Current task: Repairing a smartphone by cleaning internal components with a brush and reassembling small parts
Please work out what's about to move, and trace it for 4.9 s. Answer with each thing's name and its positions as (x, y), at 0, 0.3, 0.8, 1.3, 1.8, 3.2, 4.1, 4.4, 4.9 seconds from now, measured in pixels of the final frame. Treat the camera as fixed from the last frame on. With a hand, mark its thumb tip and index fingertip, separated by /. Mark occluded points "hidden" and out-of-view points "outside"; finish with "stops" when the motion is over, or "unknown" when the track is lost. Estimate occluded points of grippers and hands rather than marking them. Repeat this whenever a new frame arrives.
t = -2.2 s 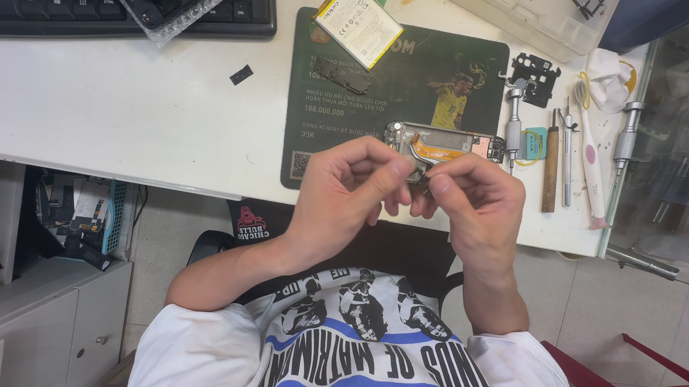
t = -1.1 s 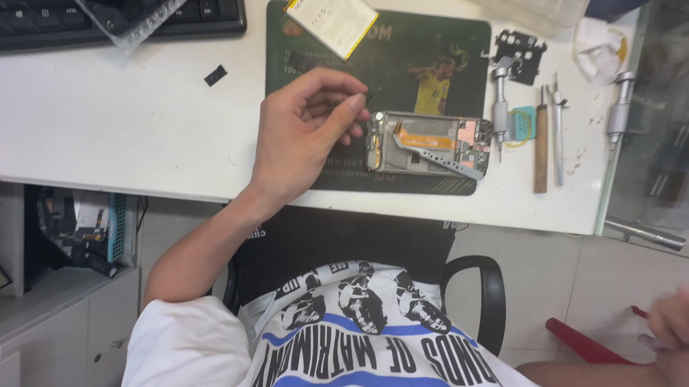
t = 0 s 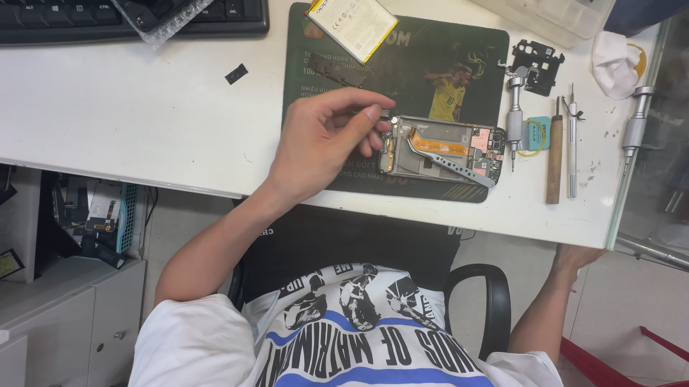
small black circuit board: (386, 114) (396, 121) (397, 124) (400, 126) (389, 126) (376, 110) (375, 117) (387, 133) (406, 159)
white and pink toothbrush: hidden hidden hidden hidden (584, 265) (440, 122) (421, 127) (428, 136) (447, 144)
left hand: (378, 110)/(393, 108) (382, 120)/(400, 114) (388, 121)/(396, 123) (389, 122)/(398, 123) (394, 135)/(391, 129) (384, 118)/(391, 123) (383, 127)/(397, 123) (392, 144)/(406, 133) (378, 162)/(393, 155)
right hand: (585, 227)/(586, 226) (596, 235)/(602, 246) (590, 241)/(589, 231) (596, 226)/(590, 228) (608, 261)/(619, 265) (465, 131)/(458, 107) (450, 133)/(437, 110) (468, 146)/(456, 121) (506, 153)/(481, 132)

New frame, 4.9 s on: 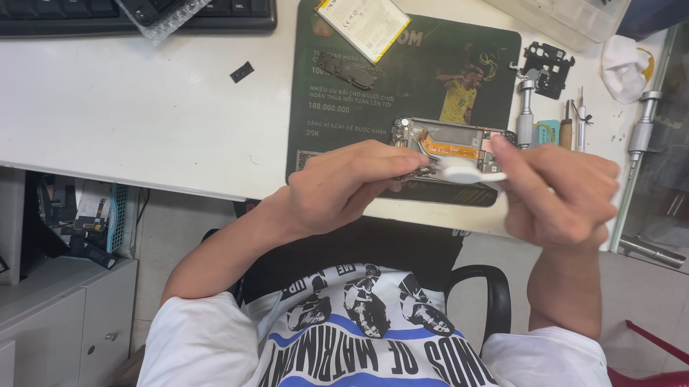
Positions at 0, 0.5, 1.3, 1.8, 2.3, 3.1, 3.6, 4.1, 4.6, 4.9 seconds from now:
small black circuit board: (422, 169) hidden hidden (401, 125) (406, 119) (406, 130) (422, 138) (423, 141) (400, 128) (399, 125)
white and pink toothbrush: (508, 177) (496, 197) (476, 155) (483, 146) (474, 149) (468, 138) (492, 157) (472, 144) (471, 173) (469, 174)
left hand: (391, 171)/(409, 165) (398, 188)/(413, 173) (401, 138)/(425, 135) (389, 123)/(416, 119) (393, 128)/(417, 112) (403, 144)/(412, 134) (392, 141)/(421, 132) (416, 159)/(418, 141) (395, 130)/(395, 134) (397, 135)/(395, 136)
right hand: (520, 162)/(495, 141) (514, 172)/(480, 160) (473, 146)/(463, 122) (484, 138)/(473, 113) (476, 144)/(466, 115) (469, 130)/(457, 106) (487, 146)/(473, 130) (438, 142)/(442, 144) (467, 167)/(464, 140) (464, 164)/(458, 139)

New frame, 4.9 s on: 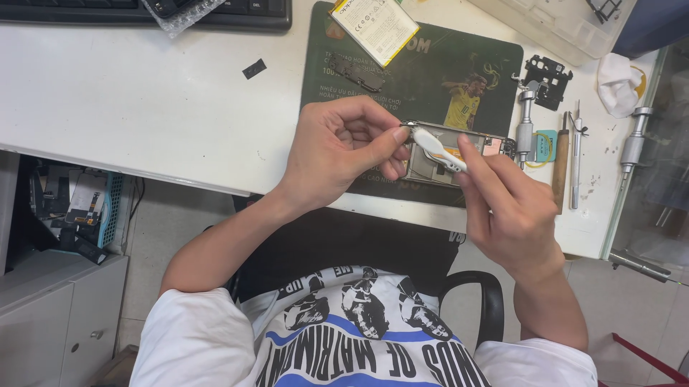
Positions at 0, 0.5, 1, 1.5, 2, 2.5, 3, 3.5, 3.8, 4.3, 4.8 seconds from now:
small black circuit board: (409, 127) (410, 128) (406, 124) (397, 111) (393, 115) (394, 116) (430, 185) (535, 136) (515, 138) (481, 152) (478, 149)
white and pink toothbrush: (475, 175) (510, 159) (587, 146) (602, 142) (610, 149) stops
opened smartphone chassis: (454, 157) (454, 157) (454, 157) (454, 157) (454, 157) (454, 157) (454, 157) (452, 135) (443, 130) (439, 107) (441, 107)
curved metal tweezers: (452, 167) (452, 167) (452, 167) (452, 167) (452, 167) (452, 167) (452, 167) (455, 149) (453, 137) (456, 104) (459, 100)
left hand: (406, 136)/(404, 137) (398, 126)/(395, 130) (399, 122)/(397, 127) (385, 111)/(383, 115) (380, 111)/(378, 120) (382, 111)/(380, 122) (429, 183)/(423, 190) (424, 167)/(412, 101) (431, 207)/(396, 126) (427, 180)/(405, 143) (417, 169)/(405, 157)
right hand: (467, 168)/(463, 144) (504, 157)/(502, 130) (581, 144)/(583, 120) (601, 139)/(630, 115) (427, 167)/(428, 168) (440, 159)/(441, 160) (427, 193)/(436, 179) (541, 143)/(550, 132) (524, 142)/(528, 138) (497, 152)/(496, 149) (496, 149)/(494, 146)

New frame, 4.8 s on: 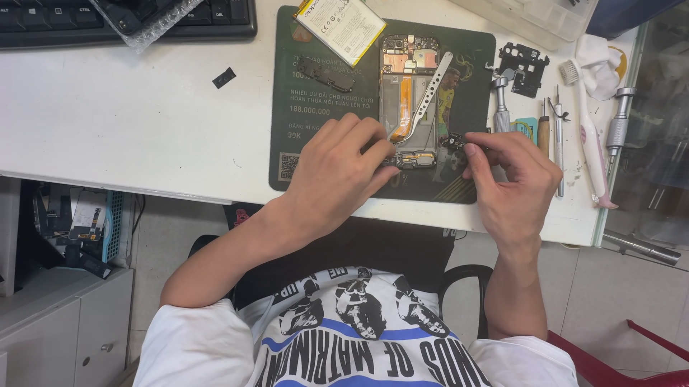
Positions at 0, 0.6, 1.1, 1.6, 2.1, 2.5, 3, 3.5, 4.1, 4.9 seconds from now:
small black circuit board: (454, 142) (452, 142) (452, 143) (452, 143) (456, 143) (430, 163) (400, 161) stops
left hand: (395, 166)/(381, 155) (403, 152)/(406, 147) (399, 149)/(400, 158) (421, 57)/(419, 59) (353, 59)/(368, 75) (349, 143)/(361, 145) (386, 165)/(378, 159) (380, 160)/(375, 161) (380, 146)/(377, 159) (378, 153)/(376, 160)
right hand: (472, 141)/(470, 138) (474, 144)/(468, 135) (473, 144)/(468, 135) (471, 141)/(467, 141) (475, 143)/(472, 138) (447, 159)/(448, 155) (416, 156)/(416, 155) (407, 166)/(407, 154) stops

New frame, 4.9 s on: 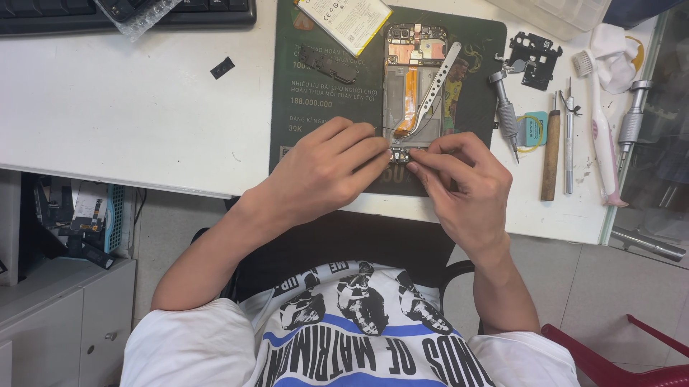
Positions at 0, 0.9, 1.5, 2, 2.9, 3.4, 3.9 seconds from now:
left hand: (382, 147)/(379, 154) (372, 161)/(389, 162) (377, 163)/(388, 162) (377, 162)/(389, 161) (375, 169)/(390, 158) (374, 179)/(390, 162) (388, 181)/(390, 165)
right hand: (412, 159)/(413, 153) (412, 159)/(410, 155) (429, 159)/(417, 164) (425, 158)/(417, 167) (414, 164)/(413, 166) (412, 163)/(408, 157) (409, 172)/(407, 157)

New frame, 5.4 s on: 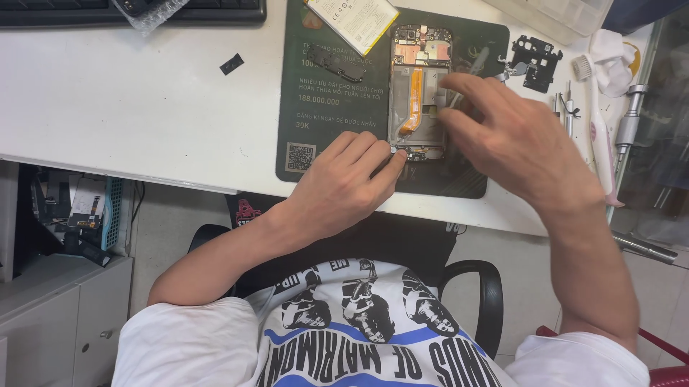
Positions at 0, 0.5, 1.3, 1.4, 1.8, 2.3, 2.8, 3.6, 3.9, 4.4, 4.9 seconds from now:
curved metal tweezers: (463, 88) (488, 82) (480, 81) stops
silver precision screwdriver: (502, 80) (502, 80) (518, 125) (525, 113) (522, 98) stops
left hand: (394, 157)/(397, 156) (394, 158)/(397, 155) (394, 159)/(396, 155) (394, 159)/(397, 154) (393, 155)/(395, 156) (390, 169)/(401, 160) (390, 171)/(399, 162) (389, 178)/(393, 167) (390, 177)/(391, 168) (390, 177)/(390, 169) (391, 162)/(388, 167)
right hand: (459, 115)/(455, 117) (485, 127)/(476, 127) (523, 114)/(512, 108) (559, 109)/(522, 104) (433, 138)/(424, 130) (416, 140)/(405, 145) (415, 151)/(405, 150) (410, 159)/(407, 156) (412, 155)/(411, 153) (405, 157)/(406, 155) (499, 125)/(496, 123)

